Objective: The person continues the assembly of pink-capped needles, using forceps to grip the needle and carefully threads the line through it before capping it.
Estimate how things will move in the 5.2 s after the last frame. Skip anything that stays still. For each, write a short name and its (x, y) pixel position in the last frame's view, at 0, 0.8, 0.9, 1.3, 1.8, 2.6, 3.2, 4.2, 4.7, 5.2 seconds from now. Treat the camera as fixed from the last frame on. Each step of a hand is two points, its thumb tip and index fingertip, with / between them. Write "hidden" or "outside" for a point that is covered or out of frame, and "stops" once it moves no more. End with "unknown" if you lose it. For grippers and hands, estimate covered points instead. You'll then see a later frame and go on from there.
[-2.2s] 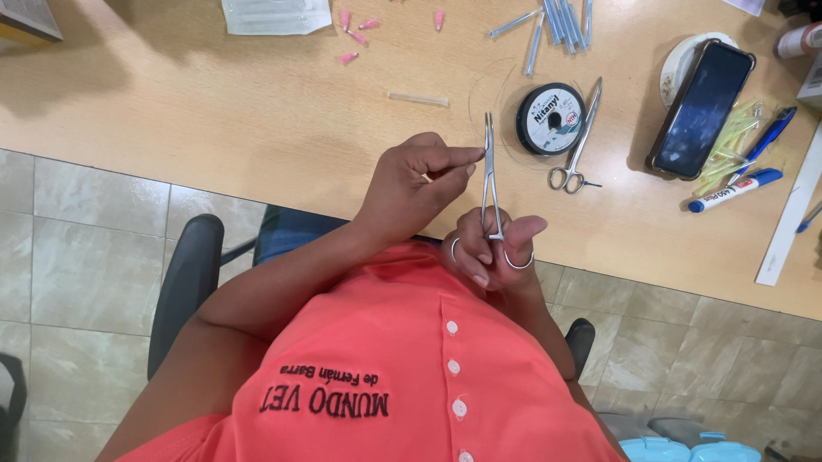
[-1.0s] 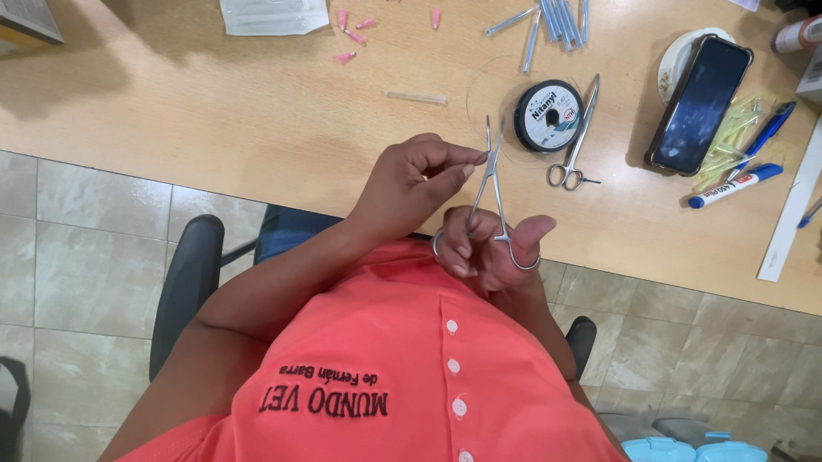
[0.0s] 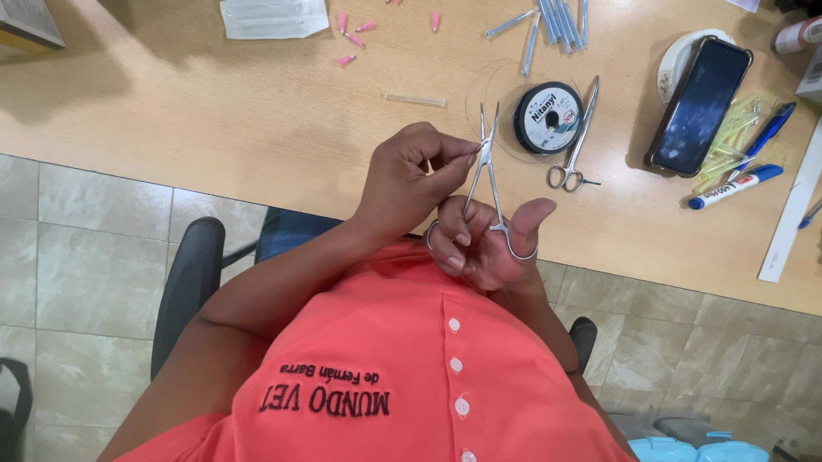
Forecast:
steel forceps: (484, 182) (489, 184) (489, 184) (488, 182) (490, 182) (492, 184) (481, 194) (462, 168) stops
bare needle with attached thread: (483, 144) (482, 143) (482, 142) (475, 141) (477, 140) (479, 143) (450, 113) (481, 167) (474, 172) (481, 143)
left hand: (469, 161)/(476, 145) (467, 161)/(477, 150) (467, 162)/(477, 152) (461, 160)/(471, 143) (458, 163)/(470, 141) (459, 165)/(474, 141) (446, 125)/(453, 108) (468, 171)/(479, 162) (468, 171)/(473, 168) (477, 168)/(488, 155)
right hand: (555, 207)/(466, 240) (549, 210)/(477, 246) (545, 208)/(480, 248) (529, 201)/(489, 250) (525, 202)/(492, 252) (536, 204)/(496, 256) (483, 242)/(506, 176) (502, 140)/(498, 152) (540, 135)/(546, 125) (493, 141)/(482, 138)

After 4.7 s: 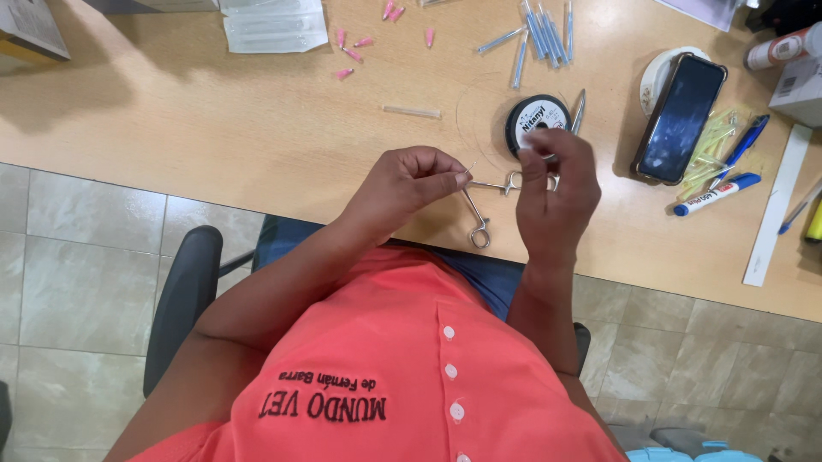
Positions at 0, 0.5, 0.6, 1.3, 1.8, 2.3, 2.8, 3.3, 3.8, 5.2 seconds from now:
bare needle with attached thread: (470, 178) (476, 151) (480, 146) (448, 157) (450, 160) (450, 155) (450, 151) (445, 145) (452, 139) (451, 161)
left hand: (464, 178)/(469, 175) (473, 175)/(483, 162) (465, 142)/(475, 125) (443, 144)/(461, 115) (448, 144)/(467, 114) (446, 140)/(463, 109) (450, 141)/(467, 107) (445, 134)/(458, 102) (452, 153)/(469, 122) (449, 183)/(460, 163)
right hand: (532, 143)/(537, 134) (487, 149)/(477, 147) (475, 160)/(482, 166) (456, 175)/(451, 175) (459, 177)/(457, 179) (464, 173)/(461, 176) (465, 168)/(461, 170) (460, 161)/(454, 167) (461, 148)/(462, 156) (466, 169)/(469, 122)

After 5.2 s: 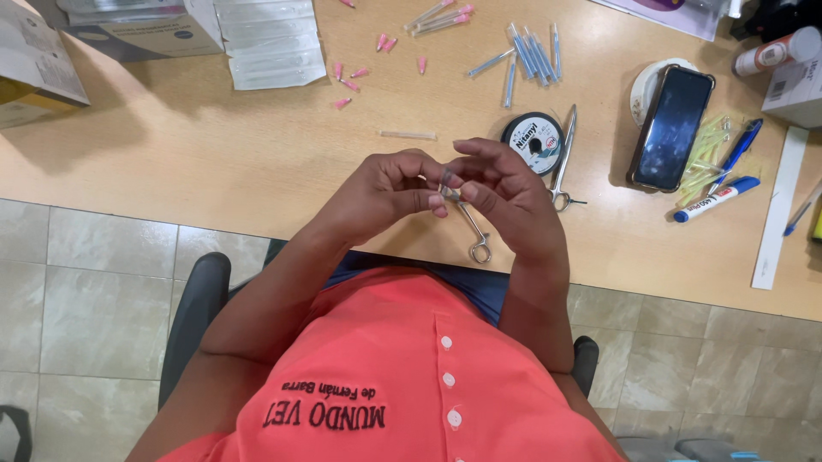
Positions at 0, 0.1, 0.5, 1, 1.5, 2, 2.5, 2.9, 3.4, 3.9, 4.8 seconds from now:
bare needle with attached thread: (446, 181) (447, 185) (450, 202) (443, 199) (441, 177) (445, 174) (429, 165) (433, 195) (426, 197) (454, 177) (465, 175)
clear needle cap: (408, 135) (408, 135) (408, 135) (408, 135) (408, 135) (408, 135) (408, 135) (408, 135) (408, 135) (408, 135) (449, 165)
left hand: (445, 202)/(454, 182) (444, 203)/(453, 188) (446, 221)/(454, 202) (447, 221)/(451, 178) (444, 188)/(448, 161) (438, 175)/(448, 163) (437, 188)/(440, 159) (423, 198)/(432, 152) (414, 201)/(423, 157) (419, 153)/(424, 124) (446, 166)/(445, 164)
right hand: (460, 188)/(460, 143) (454, 202)/(459, 148) (447, 221)/(451, 159) (439, 225)/(438, 204) (455, 173)/(454, 176) (456, 172)/(454, 175) (436, 178)/(433, 169) (419, 199)/(419, 177) (430, 203)/(426, 200) (463, 174)/(464, 179) (478, 171)/(478, 175)

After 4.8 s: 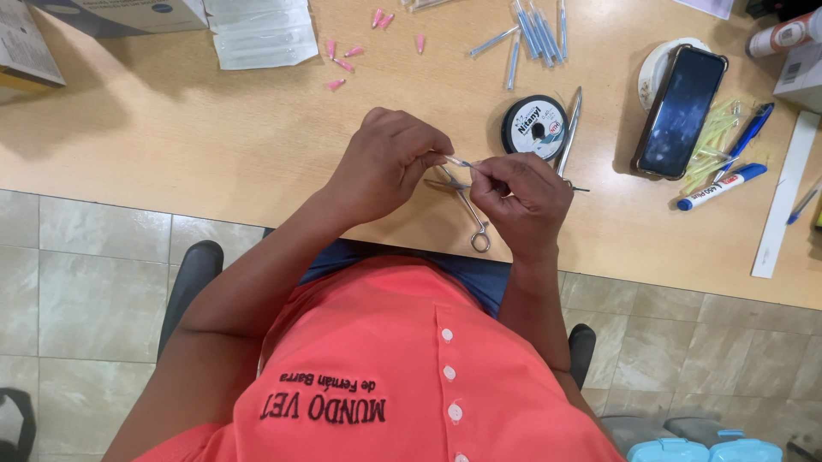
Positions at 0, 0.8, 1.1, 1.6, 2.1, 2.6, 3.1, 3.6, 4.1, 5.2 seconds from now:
bare needle with attached thread: (466, 164) (467, 172) (467, 183) (466, 170) (474, 180) (475, 142) (487, 89) (490, 79) (483, 73) (525, 47)
clear needle cap: (451, 159) (459, 170) (461, 184) (462, 170) (476, 181) (480, 137) (492, 77) (494, 69) (486, 66) (524, 47)
capped needle with pink hub: (430, 5) (430, 5) (430, 5) (430, 5) (430, 5) (430, 5) (430, 5) (430, 5) (430, 5) (460, 2)
left hand: (446, 154)/(445, 153) (455, 164)/(454, 172) (455, 166)/(462, 180) (464, 179)/(476, 160) (460, 182)/(463, 179) (466, 161)/(470, 154) (466, 113)/(479, 103) (469, 103)/(480, 94) (459, 99)/(470, 93) (431, 20)/(438, 11)
right hand: (480, 160)/(479, 165) (473, 172)/(478, 168) (466, 184)/(474, 163) (484, 163)/(489, 150) (462, 189)/(469, 159) (471, 156)/(478, 143) (486, 97)/(498, 89) (495, 89)/(502, 81) (479, 89)/(488, 72) (502, 93)/(498, 96)

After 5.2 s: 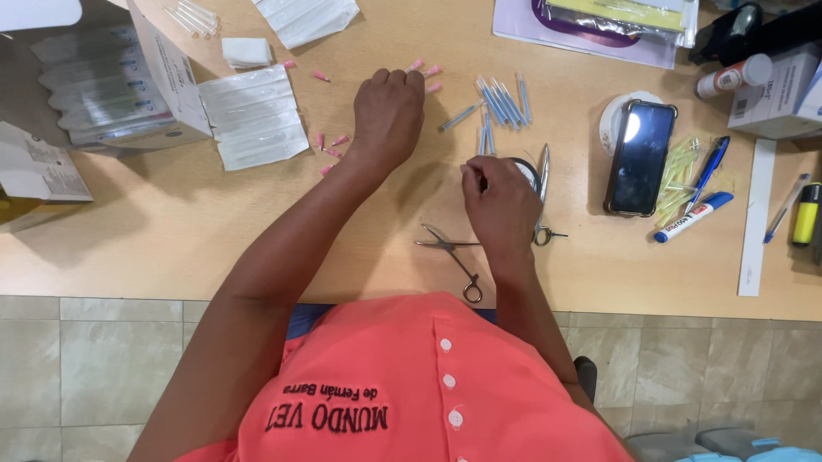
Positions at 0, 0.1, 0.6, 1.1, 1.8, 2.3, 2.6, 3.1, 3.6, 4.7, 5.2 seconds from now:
bare needle with attached thread: (483, 140) (470, 155) stops
clear needle cap: (483, 140) (469, 157) stops
capped needle with pink hub: (428, 90) (435, 93) (426, 187) (426, 204) (407, 208) (403, 196) (403, 200) (369, 215) stops
black spool of nylon line: (521, 178) (521, 178) (521, 178) (521, 178) (521, 178) (512, 186) (507, 191) (507, 202) (521, 180) (575, 196) (479, 220)
left hand: (404, 105)/(410, 99) (407, 110)/(409, 110) (414, 200)/(424, 189) (417, 207)/(430, 203) (408, 207)/(424, 199) (403, 190)/(400, 189) (409, 195)/(406, 182) (471, 230)/(477, 165) (457, 221)/(448, 175) (226, 116)/(233, 121) (444, 209)/(434, 234)
right hand: (472, 170)/(468, 172) (466, 170)/(465, 171) (440, 183)/(440, 174) (435, 194)/(435, 190) (424, 190)/(426, 197) (442, 207)/(462, 166) (492, 226)/(511, 155) (491, 257)/(522, 157) (506, 219)/(550, 142) (608, 172)/(595, 157) (471, 205)/(465, 184)

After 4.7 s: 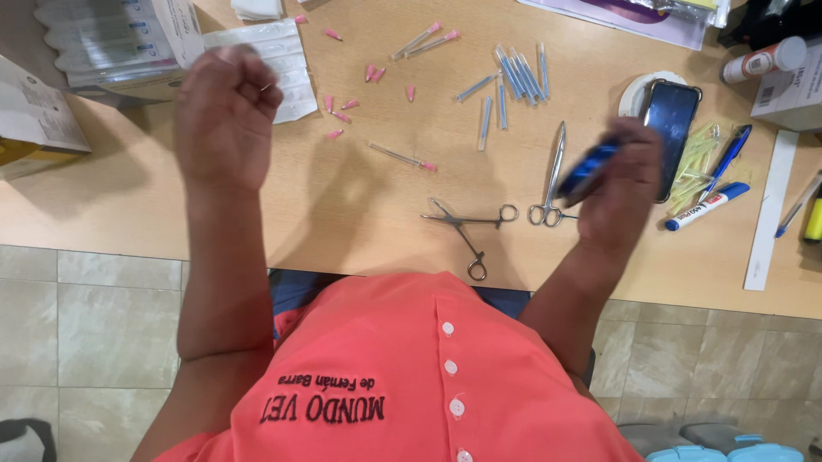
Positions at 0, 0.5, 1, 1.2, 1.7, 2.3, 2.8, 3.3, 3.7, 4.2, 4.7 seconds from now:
black spool of nylon line: (590, 172) (487, 192) (514, 178) (524, 177) (526, 178) (534, 167) (501, 228) (525, 245) (498, 259) (488, 280) (469, 278)
left hand: (234, 60)/(240, 65) (457, 174)/(445, 200) (479, 233)/(483, 181) (476, 205)/(474, 199) (496, 213)/(502, 187) (499, 200)/(512, 173) (418, 96)/(436, 118) (385, 127)/(360, 77) (490, 231)/(490, 163) (451, 166)/(455, 174) (335, 54)/(345, 68)
right hand: (631, 142)/(617, 127) (486, 170)/(481, 148) (528, 155)/(524, 133) (547, 156)/(540, 134) (542, 161)/(542, 139) (537, 156)/(544, 131) (482, 198)/(486, 203) (508, 191)/(503, 201) (469, 197)/(469, 203) (450, 241)/(458, 233) (451, 228)/(459, 248)

